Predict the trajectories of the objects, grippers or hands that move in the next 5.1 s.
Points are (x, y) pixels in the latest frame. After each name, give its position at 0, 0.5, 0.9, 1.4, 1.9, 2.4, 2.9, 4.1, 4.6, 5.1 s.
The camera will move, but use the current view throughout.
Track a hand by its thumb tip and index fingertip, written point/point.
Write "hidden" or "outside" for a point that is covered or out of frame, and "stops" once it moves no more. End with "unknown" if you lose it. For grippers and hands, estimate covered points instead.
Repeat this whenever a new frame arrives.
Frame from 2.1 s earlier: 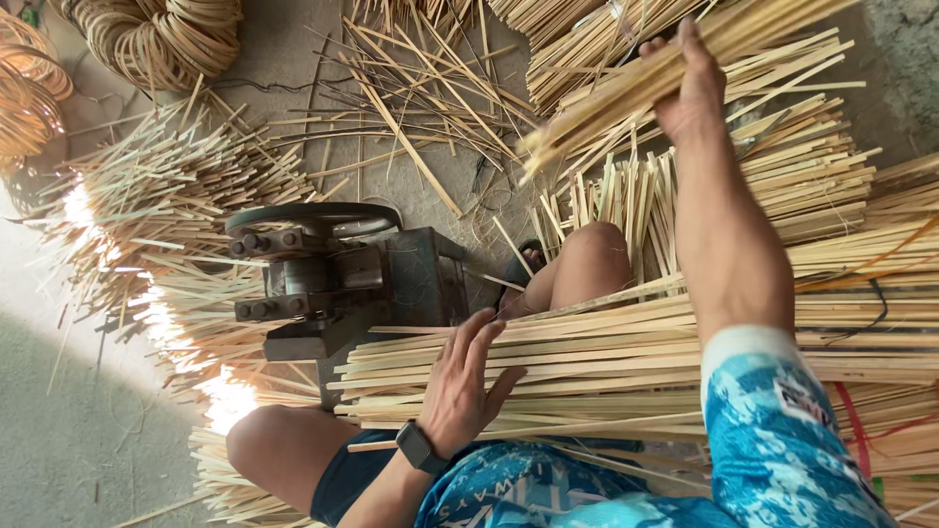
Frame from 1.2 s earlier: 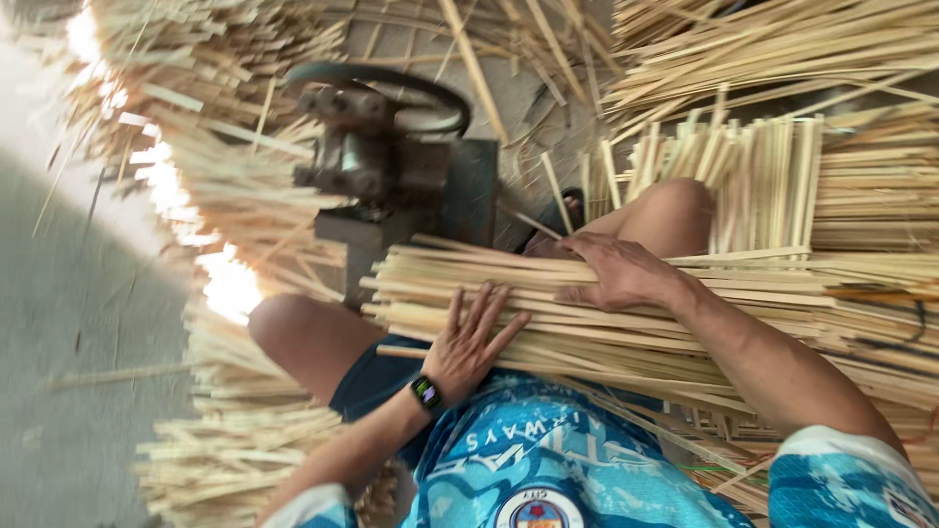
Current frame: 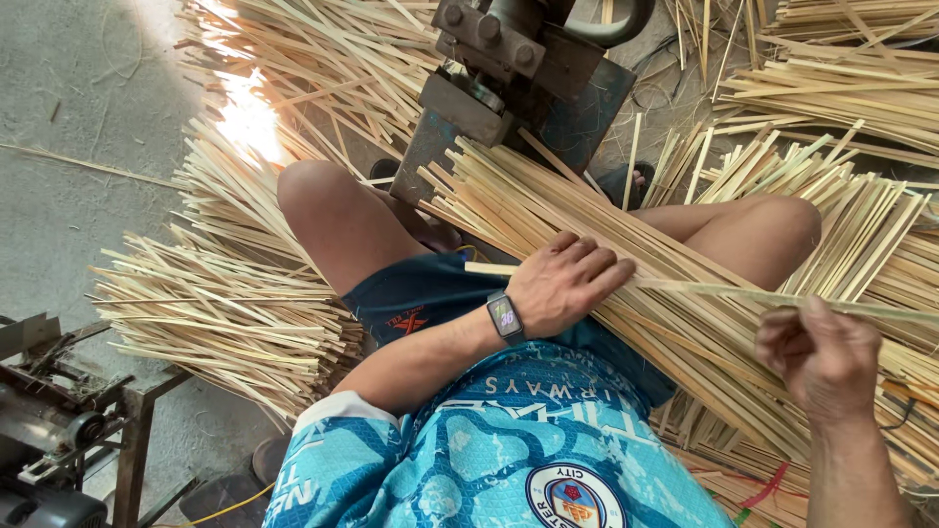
dark bamboo strip: (719, 292) (719, 229) (755, 194) outside outside outside hidden hidden hidden hidden
thin bamboo strip: hidden hidden hidden hidden (736, 220) (720, 184) outside hidden hidden hidden
thin bamboo strip: hidden hidden hidden hidden hidden hidden hidden (881, 139) (716, 186) outside
left hand: (607, 283)/(635, 254) (603, 250)/(611, 222) (354, 44)/(340, 33) outside outside outside outside outside (348, 5)/(353, 20) outside
right hand: (776, 305)/(755, 329) (744, 243)/(743, 246) (754, 194)/(764, 196) (669, 244)/(673, 236) (765, 237)/(763, 235) (697, 186)/(711, 166) (676, 234)/(681, 218) (877, 154)/(850, 162) (723, 192)/(717, 188) (674, 260)/(673, 253)

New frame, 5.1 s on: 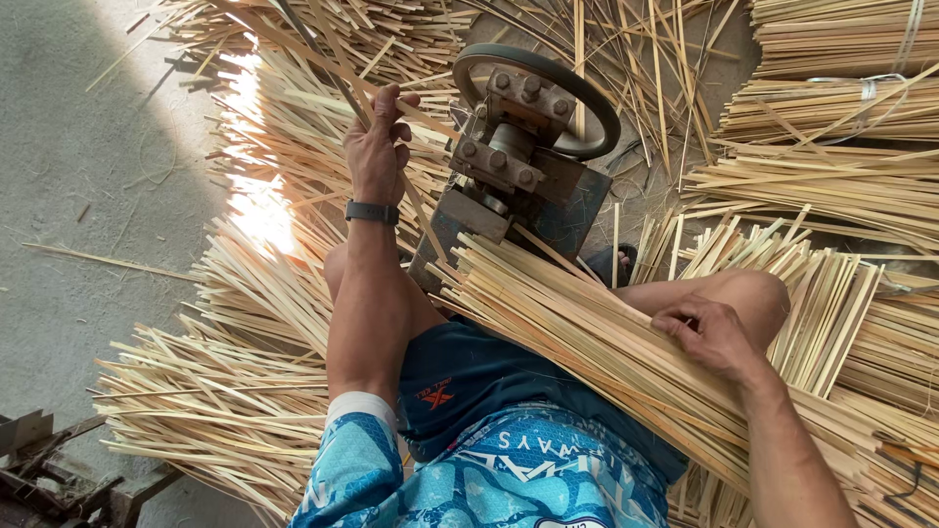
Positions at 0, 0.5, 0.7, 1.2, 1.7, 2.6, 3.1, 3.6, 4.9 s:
handful of thin bamboo strips: (349, 95) (299, 99) (328, 95) (347, 105) (354, 100) (360, 90) (313, 93) (338, 86) (348, 88)
thin bamboo strip: hidden hidden (681, 319) (677, 320) (722, 275) (443, 119) hidden hidden hidden
thin bamboo strip: hidden hidden hidden hidden hidden (675, 310) (721, 269) (682, 238) hidden
left hand: (386, 93)/(399, 98) (316, 79)/(339, 92) (348, 89)/(367, 100) (384, 99)/(385, 114) (389, 96)/(396, 109) (390, 85)/(403, 94) (325, 86)/(353, 83) (379, 83)/(382, 89) (399, 88)/(396, 87)
right hand: (659, 321)/(658, 315) (667, 319)/(664, 307) (673, 320)/(673, 309) (654, 321)/(663, 315) (733, 289)/(742, 281) (637, 306)/(645, 291) (746, 284)/(753, 280) (645, 257)/(658, 240) (703, 246)/(705, 246)

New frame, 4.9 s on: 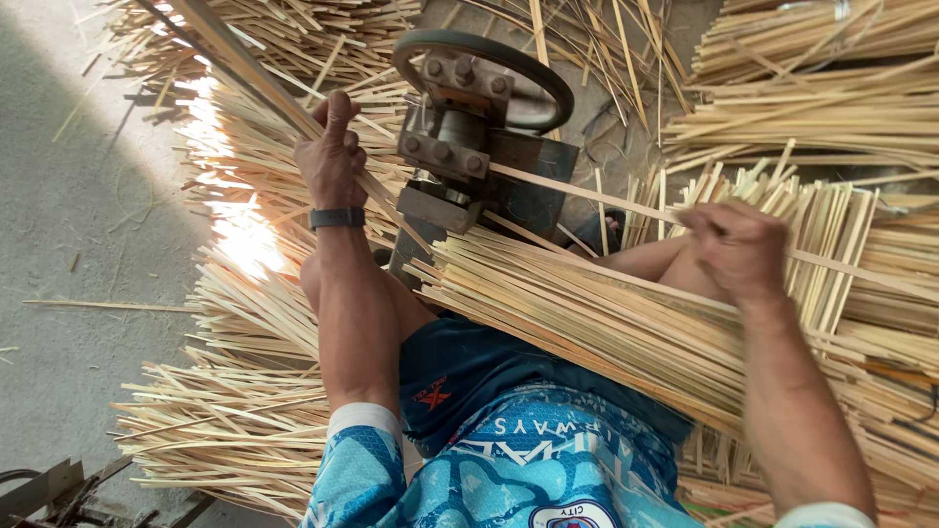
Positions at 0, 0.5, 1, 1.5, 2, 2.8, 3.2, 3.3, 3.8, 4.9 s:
handful of thin bamboo strips: (286, 106) (302, 110) (239, 110) (303, 98) (263, 109) (298, 103) (247, 108) (243, 114) (284, 105) (288, 106)
thin bamboo strip: (690, 223) (344, 112) hidden hidden hidden hidden hidden hidden hidden hidden
thin bamboo strip: hidden (668, 278) (682, 220) (306, 98) hidden hidden hidden hidden hidden hidden
thin bamboo strip: hidden hidden hidden (658, 286) (685, 227) (308, 106) hidden hidden hidden hidden
thin bamboo strip: hidden hidden hidden hidden hidden hidden (687, 273) (690, 262) (666, 216) hidden
left hand: (337, 97)/(338, 95) (330, 91)/(337, 102) (265, 101)/(294, 106) (338, 89)/(358, 107) (288, 97)/(310, 108) (324, 92)/(354, 109) (268, 103)/(298, 102) (258, 108)/(289, 104) (328, 99)/(333, 100) (319, 99)/(327, 105)
right hand: (678, 208)/(680, 208) (657, 278)/(661, 272) (643, 218)/(648, 211) (635, 282)/(639, 280) (678, 220)/(680, 220) (620, 282)/(625, 275) (668, 275)/(669, 266) (691, 270)/(689, 265) (630, 228)/(629, 216) (618, 245)/(620, 235)

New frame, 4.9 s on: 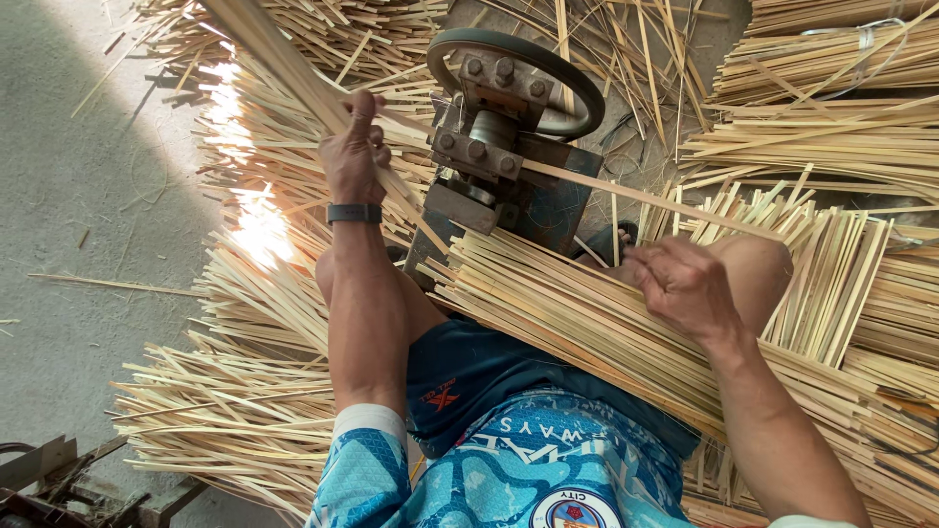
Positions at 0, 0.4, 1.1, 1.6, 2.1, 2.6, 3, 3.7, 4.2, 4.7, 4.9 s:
handful of thin bamboo strips: (323, 100) (332, 93) (330, 91) (314, 86) (317, 92) (330, 94) (263, 98) (307, 91) (286, 91) (367, 91) (233, 111)
thin bamboo strip: (587, 180) (295, 70) hidden hidden hidden hidden hidden hidden hidden hidden hidden
thin bamboo strip: hidden (713, 268) (601, 206) (249, 62) hidden hidden hidden hidden hidden hidden hidden
thin bamboo strip: hidden hidden hidden (682, 293) (694, 239) (335, 89) hidden hidden hidden hidden hidden
thin bamboo strip: hidden hidden hidden hidden hidden (703, 301) (710, 245) (280, 77) hidden hidden hidden
thin bamboo strip: hidden hidden hidden hidden hidden hidden hidden hidden hidden (767, 56) (733, 202)
left hand: (355, 95)/(359, 101) (360, 92)/(374, 101) (368, 92)/(384, 104) (341, 85)/(356, 96) (362, 95)/(363, 94) (366, 88)/(381, 97) (295, 97)/(319, 103) (352, 91)/(359, 103) (375, 117)/(344, 119) (426, 167)/(386, 132) (292, 120)/(289, 117)
right hand: (634, 260)/(636, 251) (723, 276)/(719, 269) (642, 269)/(649, 263) (680, 296)/(681, 289) (685, 257)/(689, 243) (704, 307)/(702, 297) (716, 256)/(720, 245) (654, 281)/(659, 263) (510, 231)/(526, 179) (744, 152)/(735, 158) (823, 244)/(821, 254)

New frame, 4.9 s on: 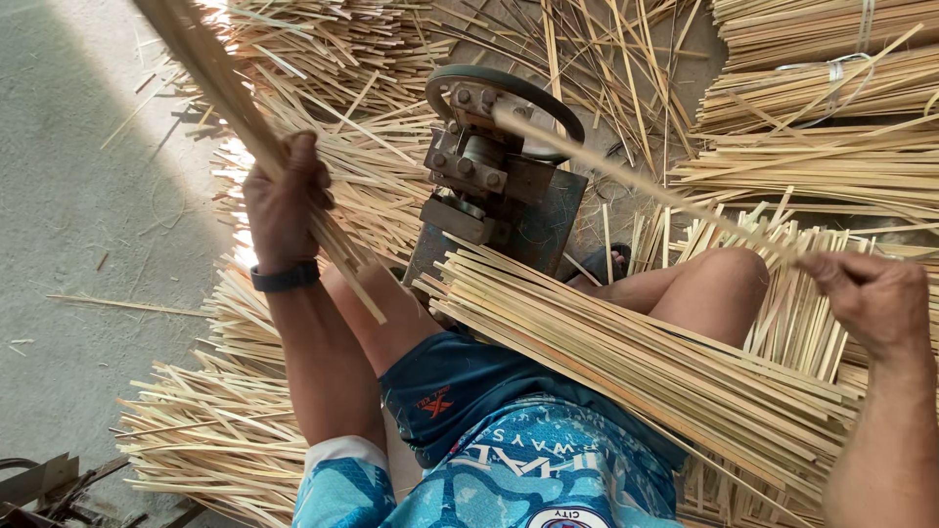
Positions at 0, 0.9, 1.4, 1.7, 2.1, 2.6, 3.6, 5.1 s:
handful of thin bamboo strips: (257, 132) (337, 138) (241, 141) (319, 147) (175, 146) (267, 148) (342, 117) (318, 126)
thin bamboo strip: hidden hidden hidden (463, 242) (455, 183) (684, 242) (361, 147) hidden
left hand: (308, 140)/(306, 138) (402, 148)/(390, 153) (289, 147)/(294, 135) (388, 192)/(390, 170) (279, 127)/(235, 101) (325, 161)/(330, 155) (381, 118)/(390, 124) (341, 122)/(359, 131)
right hand: (804, 259)/(804, 268) (625, 329)/(629, 315) (601, 285)/(601, 268) (478, 266)/(478, 248) (643, 286)/(644, 279) (737, 263)/(739, 271) (675, 268)/(663, 264) (720, 316)/(718, 312)

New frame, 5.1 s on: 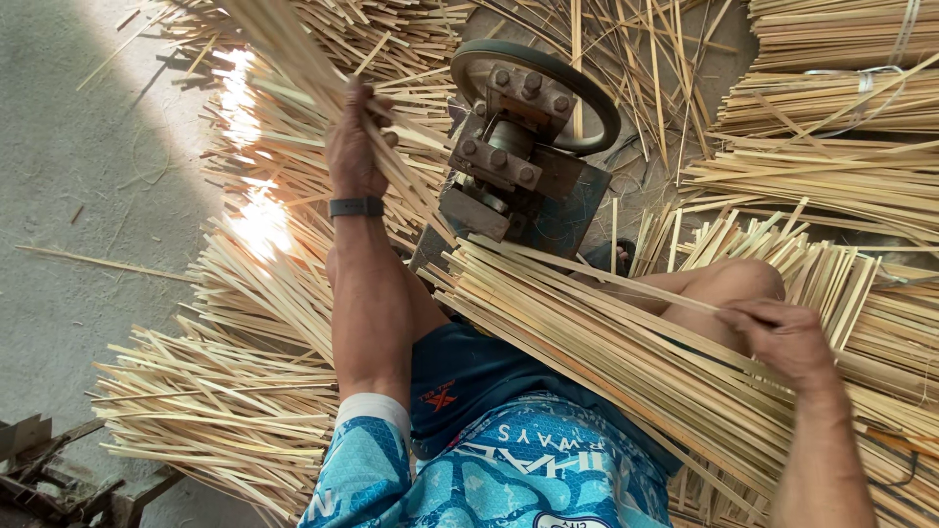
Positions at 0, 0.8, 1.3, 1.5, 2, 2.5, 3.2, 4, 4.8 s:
handful of thin bamboo strips: (326, 85) (362, 86) (305, 85) (330, 81) (346, 85) (331, 89) (300, 85) (340, 83) (340, 87)
thin bamboo strip: (719, 311) (422, 114) hidden hidden hidden hidden hidden hidden hidden
thin bamboo strip: hidden (666, 315) (707, 267) (663, 236) (328, 70) hidden hidden hidden hidden
thin bamboo strip: hidden hidden hidden hidden (713, 304) (651, 235) hidden hidden hidden
thin bamboo strip: hidden hidden hidden hidden (734, 344) (744, 296) (700, 265) (310, 72) hidden
thin bamboo strip: hidden hidden hidden hidden hidden hidden hidden (651, 326) (716, 267)
left hand: (351, 82)/(369, 94) (401, 81)/(409, 90) (335, 80)/(352, 92) (378, 89)/(374, 96) (383, 85)/(387, 87) (378, 93)/(378, 96) (331, 81)/(342, 89) (375, 85)/(381, 88) (395, 102)/(381, 97)
right hand: (725, 319)/(722, 315) (640, 312)/(643, 304) (711, 268)/(712, 263) (659, 259)/(665, 251) (730, 308)/(728, 306) (699, 275)/(728, 249) (646, 250)/(650, 235) (635, 322)/(632, 316) (707, 270)/(711, 264)

